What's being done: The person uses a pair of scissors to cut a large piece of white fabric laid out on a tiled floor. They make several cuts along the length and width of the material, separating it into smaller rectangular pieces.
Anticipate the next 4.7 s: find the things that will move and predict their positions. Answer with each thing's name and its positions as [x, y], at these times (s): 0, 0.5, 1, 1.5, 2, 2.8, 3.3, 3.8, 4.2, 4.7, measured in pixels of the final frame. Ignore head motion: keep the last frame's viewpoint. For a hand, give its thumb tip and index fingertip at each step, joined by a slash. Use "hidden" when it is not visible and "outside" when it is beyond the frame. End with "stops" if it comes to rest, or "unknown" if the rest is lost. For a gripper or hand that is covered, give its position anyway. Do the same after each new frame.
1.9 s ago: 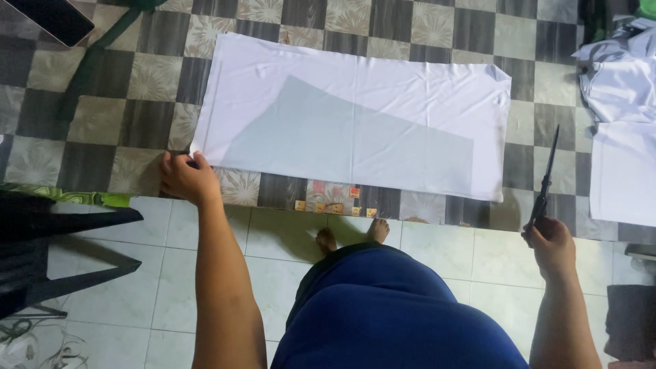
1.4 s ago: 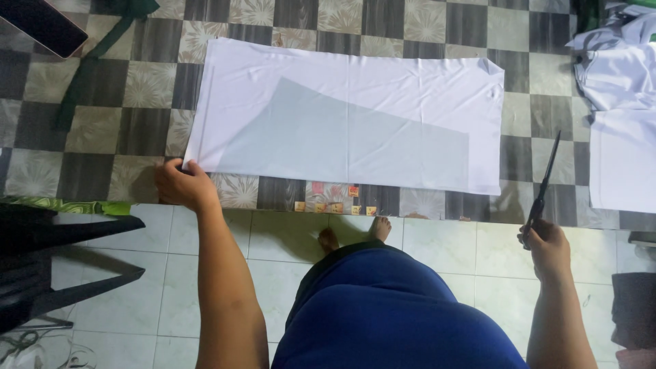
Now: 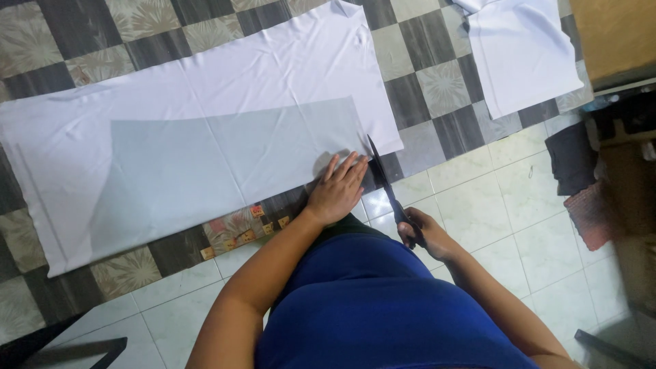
black-handled scissors: [390, 191] [389, 191] [385, 179] [378, 165] [379, 169] [371, 147] [371, 142] [364, 119] [364, 112] [358, 98]
right hand: [392, 223]/[393, 226] [393, 225]/[398, 226] [391, 206]/[393, 213] [382, 193]/[385, 199] [376, 199]/[383, 202] [367, 166]/[374, 178] [370, 159]/[377, 171] [362, 139]/[370, 152] [364, 131]/[370, 142] [353, 111]/[363, 122]

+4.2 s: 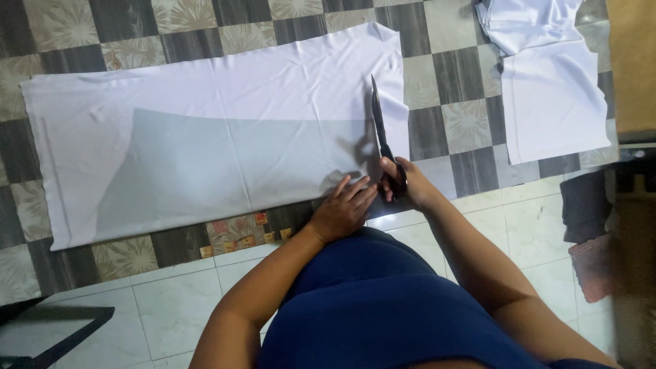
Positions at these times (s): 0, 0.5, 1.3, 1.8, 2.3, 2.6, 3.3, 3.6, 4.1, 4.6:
black-handled scissors: [382, 138] [379, 124] [385, 96] [396, 75] [552, 95] [615, 107] [482, 139] [453, 124] [438, 112] [424, 111]
large white fabric with gray panel: [223, 138] [223, 138] [223, 138] [223, 138] [223, 138] [223, 138] [223, 138] [228, 149] [240, 151] [237, 148]
narrow white fabric strip: hidden hidden [394, 85] [394, 85] [407, 57] [478, 1] hidden hidden hidden hidden
left hand: [369, 212]/[378, 191] [371, 212]/[380, 192] [376, 214]/[378, 199] [375, 211]/[384, 198] [413, 98]/[425, 71] [472, 12]/outside [390, 191]/[380, 177] [391, 193]/[387, 189] stops
right hand: [379, 159]/[384, 168] [372, 137]/[380, 148] [377, 107]/[385, 123] [380, 85]/[389, 97] [535, 128]/[530, 131] [597, 137]/[584, 140] [513, 154]/[513, 152] [485, 131]/[487, 129] [473, 114]/[478, 112] [457, 111]/[462, 106]

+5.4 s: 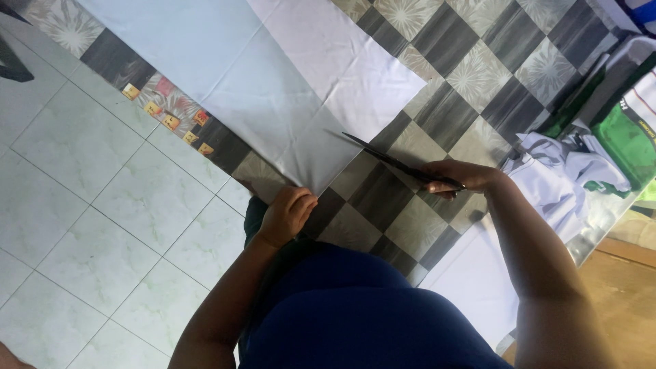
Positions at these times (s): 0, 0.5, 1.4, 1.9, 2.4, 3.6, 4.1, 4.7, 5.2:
black-handled scissors: [400, 165] [398, 168] [386, 179] [381, 175] [370, 162] [365, 160] [352, 144] [353, 145] [339, 132]
large white fabric with gray panel: [251, 46] [253, 47] [253, 46] [253, 48] [252, 51] [256, 52] [260, 53] [260, 55] [249, 52]
left hand: [317, 202]/[315, 200] [316, 202]/[315, 200] [315, 203]/[314, 200] [314, 203]/[312, 200] [313, 204]/[312, 200] [313, 203]/[311, 200] [311, 204]/[309, 202] [305, 207]/[308, 192] [193, 107]/[181, 80]
right hand: [424, 190]/[434, 192] [422, 193]/[432, 194] [401, 210]/[402, 216] [397, 205]/[399, 211] [382, 187]/[388, 194] [376, 187]/[381, 192] [360, 170]/[367, 176] [363, 173]/[367, 172] [345, 161]/[354, 167]

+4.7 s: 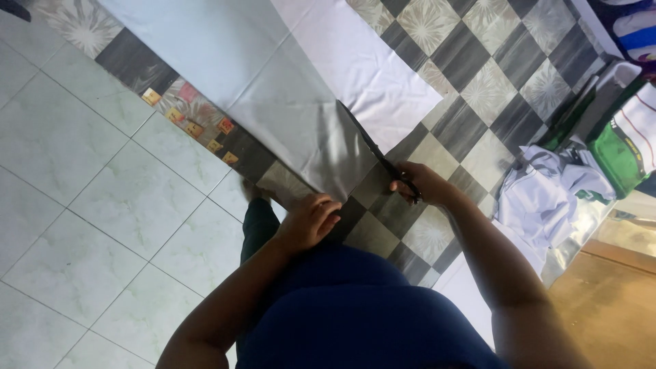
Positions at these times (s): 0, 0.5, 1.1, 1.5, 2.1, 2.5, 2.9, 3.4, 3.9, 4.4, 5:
black-handled scissors: [380, 156] [370, 143] [361, 130] [361, 129] [364, 129] [355, 118] [349, 106] [349, 109] [346, 100] [402, 101] [382, 111]
large white fabric with gray panel: [277, 59] [263, 54] [263, 54] [263, 54] [263, 54] [263, 54] [263, 54] [263, 54] [263, 54] [261, 55] [270, 45]
left hand: [338, 217]/[341, 203] [228, 116]/[216, 89] [167, 60]/[146, 21] [164, 52]/[137, 9] [163, 49]/[136, 6] [163, 48]/[136, 6] [163, 48]/[136, 5] [163, 49]/[135, 6] [162, 48]/[136, 6] [311, 175]/[315, 160] [346, 192]/[345, 184]
right hand: [391, 183]/[393, 181] [379, 172]/[383, 177] [370, 158]/[374, 166] [367, 159]/[374, 165] [370, 162]/[378, 159] [366, 147]/[371, 152] [356, 136]/[364, 141] [360, 143]/[365, 141] [355, 126]/[361, 133] [389, 146]/[412, 126] [379, 155]/[406, 123]

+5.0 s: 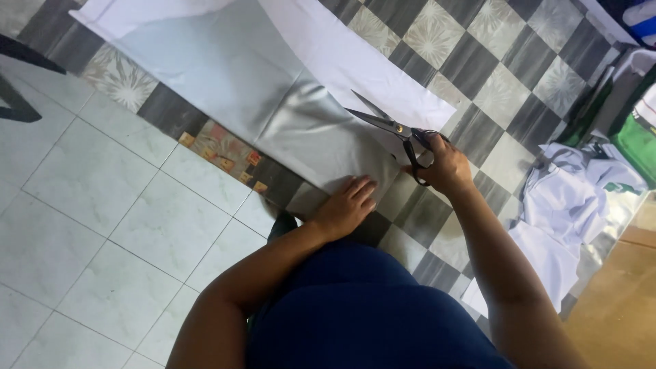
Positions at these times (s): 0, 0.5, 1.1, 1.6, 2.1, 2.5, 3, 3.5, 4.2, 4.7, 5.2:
black-handled scissors: [401, 130] [410, 133] [397, 136] [384, 132] [362, 126] [357, 120] [356, 122] [354, 122] [338, 104] [332, 97] [325, 93]
left hand: [373, 210]/[371, 202] [372, 223]/[371, 216] [375, 233]/[377, 209] stops
right hand: [402, 172]/[424, 139] [421, 178]/[424, 159] [417, 159]/[423, 162] [406, 155]/[410, 157] [375, 158]/[383, 146] [367, 144]/[375, 147] [367, 146]/[372, 149] [364, 144]/[369, 152] [347, 124]/[358, 133] [341, 112]/[350, 125] [331, 106]/[340, 118]

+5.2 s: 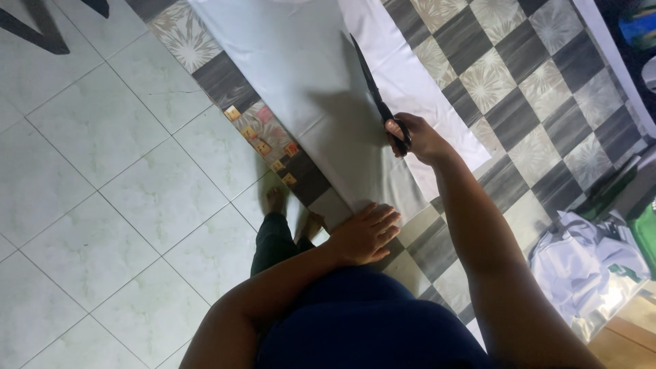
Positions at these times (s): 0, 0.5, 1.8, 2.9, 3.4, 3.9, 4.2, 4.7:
black-handled scissors: [381, 105] [378, 94] [363, 66] [360, 55] [356, 36] [357, 40] [402, 90] [413, 182]
left hand: [387, 251]/[397, 230] [339, 217]/[348, 203] outside outside outside outside outside outside
right hand: [384, 119]/[388, 133] [383, 111]/[387, 129] [366, 91]/[368, 107] [361, 79]/[366, 95] [357, 58]/[361, 78] [362, 68]/[366, 78] [394, 131]/[404, 119] [386, 218]/[411, 216]

